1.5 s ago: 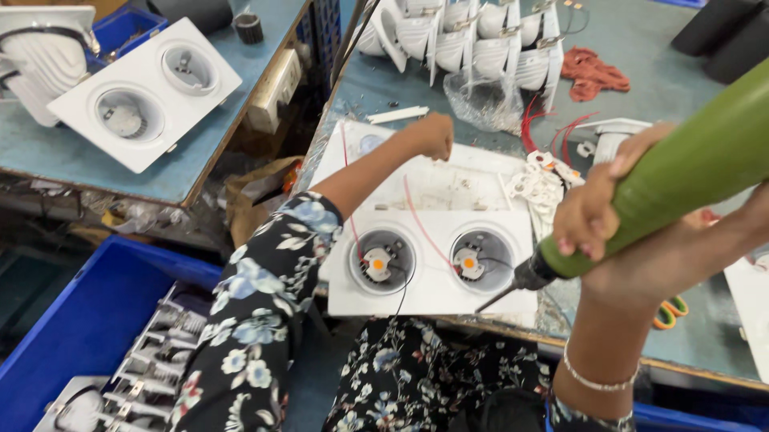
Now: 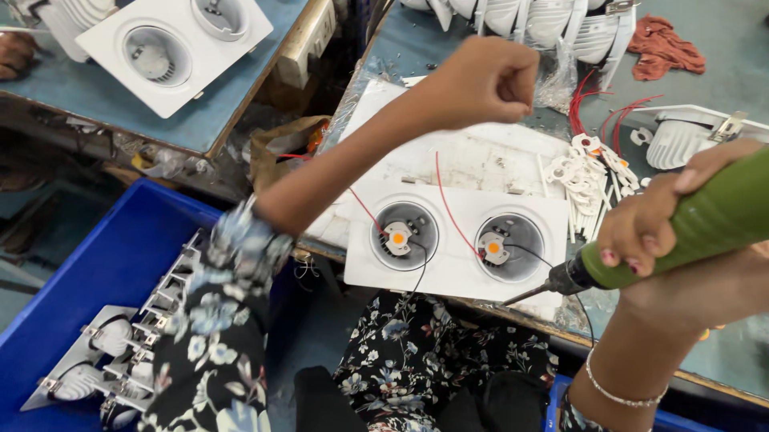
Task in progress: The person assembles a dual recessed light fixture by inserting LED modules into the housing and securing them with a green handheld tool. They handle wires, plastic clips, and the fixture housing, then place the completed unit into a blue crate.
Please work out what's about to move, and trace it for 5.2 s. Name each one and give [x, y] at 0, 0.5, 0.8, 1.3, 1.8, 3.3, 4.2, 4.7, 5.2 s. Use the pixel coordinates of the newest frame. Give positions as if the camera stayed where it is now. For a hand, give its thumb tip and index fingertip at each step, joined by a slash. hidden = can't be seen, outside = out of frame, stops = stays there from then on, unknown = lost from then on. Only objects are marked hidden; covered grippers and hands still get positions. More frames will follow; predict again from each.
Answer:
green electric screwdriver: [685, 228] [645, 181] [633, 180] [587, 133] [537, 123] [501, 121] [540, 186] [537, 121] [583, 40]
left hand: [513, 116]/[504, 109] [404, 268]/[406, 230] [414, 268]/[417, 231] [403, 234]/[422, 198] [389, 231]/[407, 186] [382, 260]/[377, 219] [381, 236]/[385, 222] [378, 232]/[381, 219] [310, 182]/[309, 158]
right hand: outside/[683, 218] outside/[624, 182] [767, 241]/[594, 182] [657, 186]/[527, 149] [557, 173]/[476, 145] [516, 161]/[449, 140] [482, 209]/[469, 190] [473, 146]/[482, 145] [637, 74]/[684, 43]

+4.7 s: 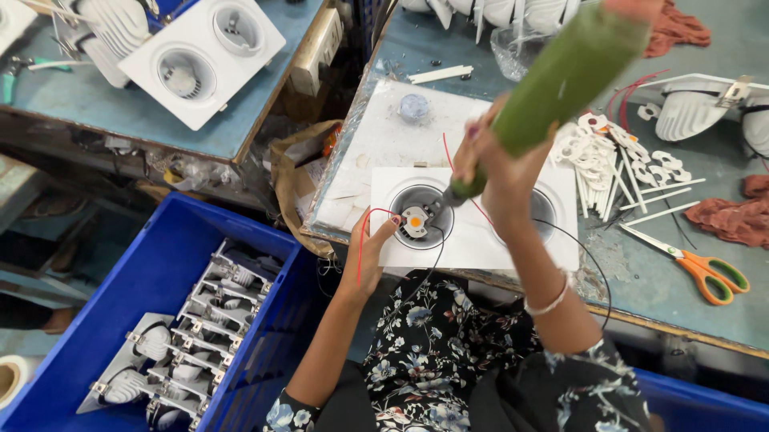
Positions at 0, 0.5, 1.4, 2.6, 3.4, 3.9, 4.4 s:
green electric screwdriver: [541, 102] [580, 23] hidden [589, 1] hidden hidden [717, 36]
white dual recessed light fixture: [473, 220] [474, 221] [457, 219] [471, 220] [477, 217] stops
thin black wire: [585, 250] [585, 250] [541, 228] hidden hidden [525, 206] [525, 206]
left hand: [396, 220]/[398, 208] [332, 171]/[330, 149] [515, 192]/[520, 179] [513, 174]/[522, 184] [527, 157]/[523, 146] [510, 73]/[511, 69] [547, 138]/[532, 125]
right hand: [479, 123]/[488, 122] [631, 44]/[673, 10] [534, 216]/[529, 228] [514, 211]/[528, 221] [531, 195]/[537, 197] unknown

